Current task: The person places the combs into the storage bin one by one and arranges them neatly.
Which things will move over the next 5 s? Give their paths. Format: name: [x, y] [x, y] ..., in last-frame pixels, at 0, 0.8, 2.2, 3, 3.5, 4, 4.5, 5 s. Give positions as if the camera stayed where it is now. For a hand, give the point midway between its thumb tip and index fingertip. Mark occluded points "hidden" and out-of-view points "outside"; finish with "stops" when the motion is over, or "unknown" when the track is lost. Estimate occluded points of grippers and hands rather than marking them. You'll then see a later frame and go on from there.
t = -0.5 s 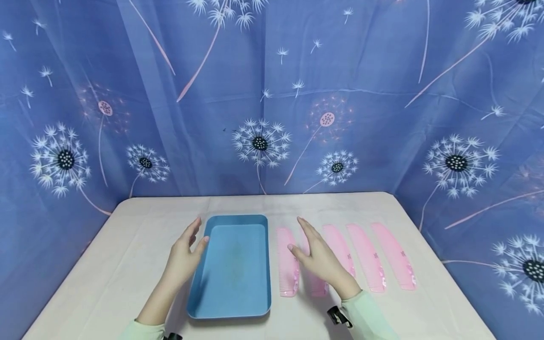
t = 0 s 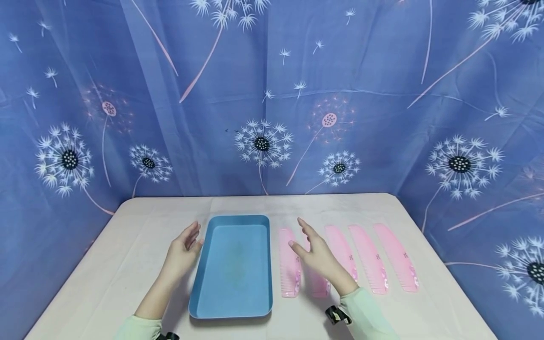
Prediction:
pink plastic comb: [290, 263] [290, 263] [290, 263] [288, 261] [286, 260] [284, 261] [286, 256] [288, 249]
left hand: [201, 230] [203, 239] [203, 249] stops
right hand: [298, 230] [296, 238] [294, 254] [293, 255] [293, 252] [293, 250] [296, 245] [299, 239]

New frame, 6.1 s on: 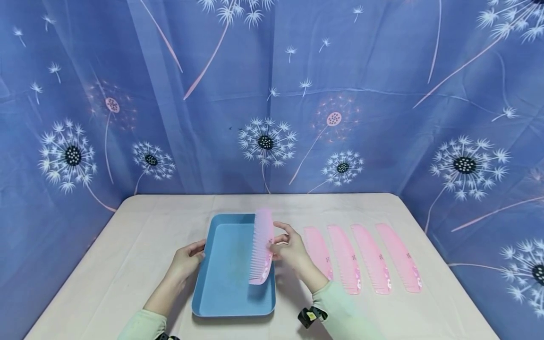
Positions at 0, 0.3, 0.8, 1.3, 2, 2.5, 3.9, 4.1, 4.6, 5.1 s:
pink plastic comb: [263, 246] [253, 248] [241, 251] [234, 255] [227, 260] [223, 263] [218, 264] stops
right hand: [273, 234] [265, 236] [253, 241] [246, 246] [239, 253] [235, 257] [236, 256] [240, 252] [249, 243] [265, 235]

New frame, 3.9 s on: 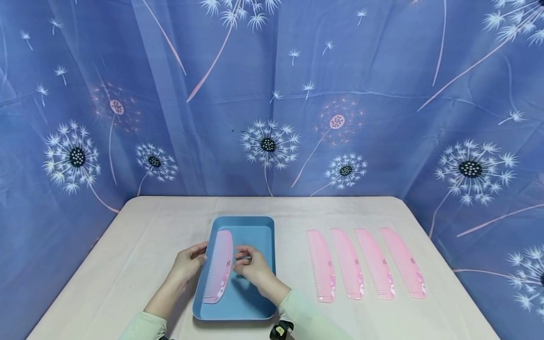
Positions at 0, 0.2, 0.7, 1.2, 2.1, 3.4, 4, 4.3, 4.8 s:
right hand: [237, 258] [241, 255] [250, 246] [267, 238] [294, 236] [328, 240] [329, 247] [328, 250] [323, 256]

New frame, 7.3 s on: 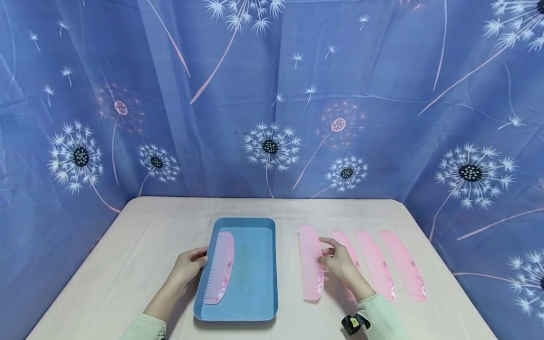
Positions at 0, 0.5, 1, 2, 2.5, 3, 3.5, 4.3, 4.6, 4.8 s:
pink plastic comb: [311, 263] [308, 259] [304, 256] [289, 253] [277, 252] [265, 256] [255, 258] [246, 263] stops
right hand: [322, 250] [318, 246] [315, 244] [300, 240] [288, 240] [277, 243] [267, 246] [258, 250] stops

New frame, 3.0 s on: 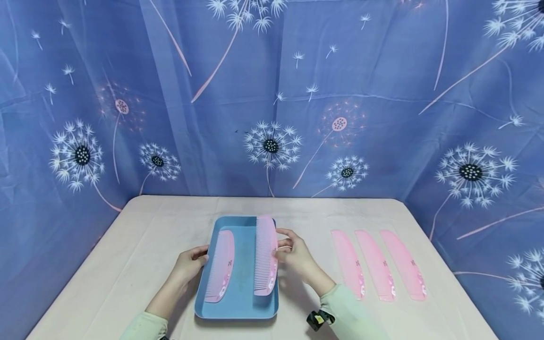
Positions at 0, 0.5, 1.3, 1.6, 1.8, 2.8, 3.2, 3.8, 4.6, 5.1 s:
pink plastic comb: [266, 255] [256, 257] [246, 261] [245, 263] stops
right hand: [278, 242] [268, 245] [259, 249] [258, 250] stops

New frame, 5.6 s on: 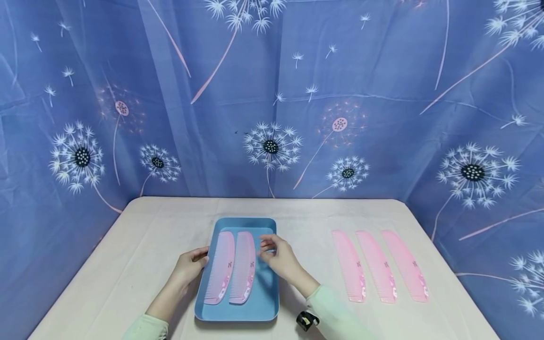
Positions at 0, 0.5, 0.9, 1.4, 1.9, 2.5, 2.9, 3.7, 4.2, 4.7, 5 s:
right hand: [262, 245] [275, 241] [286, 239] [306, 237] [329, 239] [350, 242] [352, 247] [354, 256] stops

